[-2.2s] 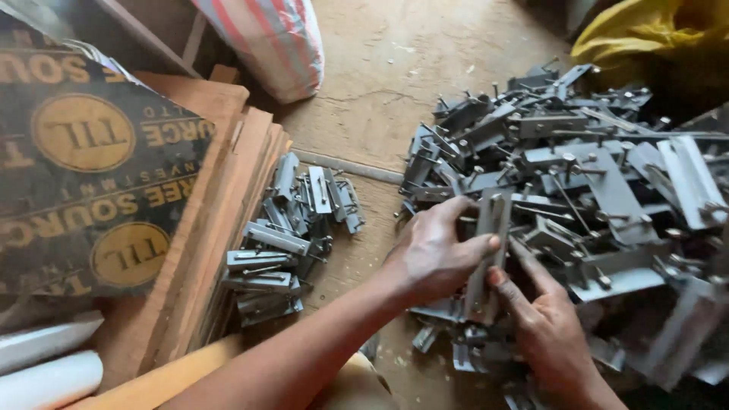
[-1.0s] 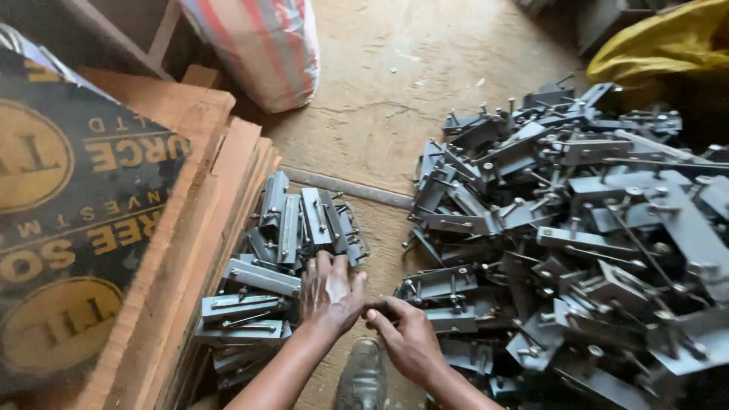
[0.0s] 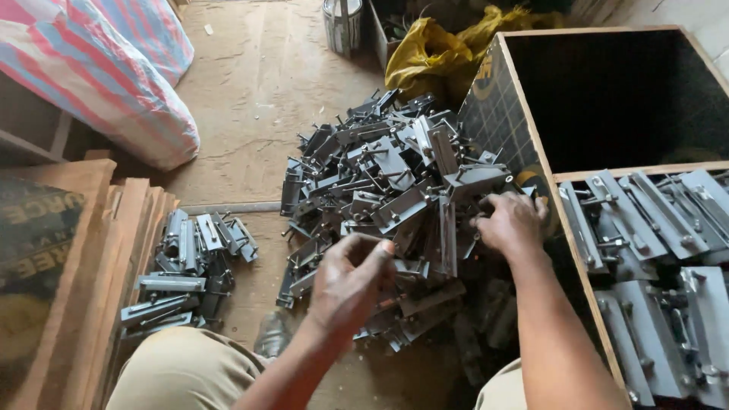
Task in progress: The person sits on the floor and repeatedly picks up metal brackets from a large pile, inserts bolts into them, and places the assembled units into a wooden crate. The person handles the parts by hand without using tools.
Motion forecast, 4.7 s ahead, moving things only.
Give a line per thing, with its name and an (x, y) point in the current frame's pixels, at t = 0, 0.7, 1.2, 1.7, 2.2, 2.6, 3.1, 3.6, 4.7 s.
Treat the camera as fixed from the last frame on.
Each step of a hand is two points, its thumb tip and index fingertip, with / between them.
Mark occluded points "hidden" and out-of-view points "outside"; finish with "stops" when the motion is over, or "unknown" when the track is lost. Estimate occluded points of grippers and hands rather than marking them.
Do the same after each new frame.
grey metal bracket with bolts: (510, 203) (478, 171) (493, 181) (490, 200) (393, 236) (381, 244) (386, 247) (363, 244) (374, 244)
left hand: (388, 245)/(392, 253) (367, 193)/(376, 200) (387, 219)/(392, 228) (425, 247)/(431, 228) (388, 226)/(400, 217) (384, 222)/(386, 230) (390, 251)/(392, 233) (379, 234)/(387, 227) (394, 232)/(374, 238)
right hand: (470, 220)/(482, 204) (496, 163)/(498, 175) (566, 176)/(542, 188) (555, 194)/(528, 207) (443, 209)/(420, 216) (389, 226)/(422, 208) (389, 243)/(378, 240) (412, 230)/(400, 230) (411, 225)/(410, 261)

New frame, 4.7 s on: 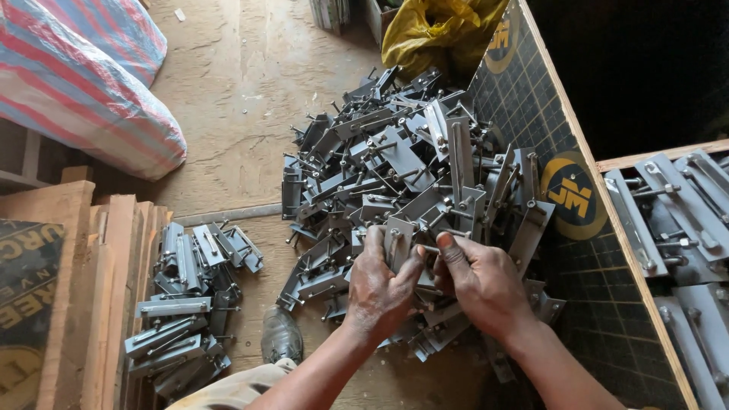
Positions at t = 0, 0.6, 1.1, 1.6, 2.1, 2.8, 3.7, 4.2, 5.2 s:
grey metal bracket with bolts: (398, 262) (399, 264) (397, 264) (395, 262) (398, 264) (398, 264) (371, 257) stops
left hand: (420, 247)/(397, 254) (423, 249)/(401, 253) (419, 248)/(398, 254) (419, 246)/(396, 253) (421, 253)/(395, 250) (420, 250)/(399, 250) (385, 224)/(378, 236) stops
right hand: (441, 239)/(440, 278) (440, 243)/(442, 268) (441, 231)/(439, 281) (430, 250)/(436, 263) (440, 232)/(440, 275) (442, 232)/(436, 276) (420, 288)/(422, 275) (415, 274)/(437, 290) (412, 277)/(432, 294)

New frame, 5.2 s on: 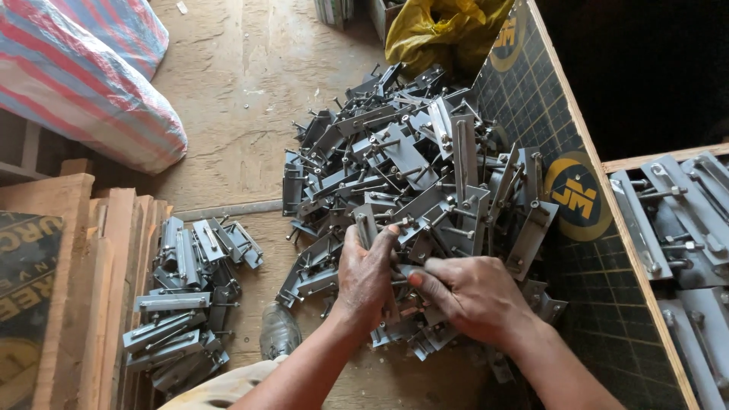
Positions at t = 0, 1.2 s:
right hand: (414, 277)/(433, 294) (419, 293)/(418, 274)

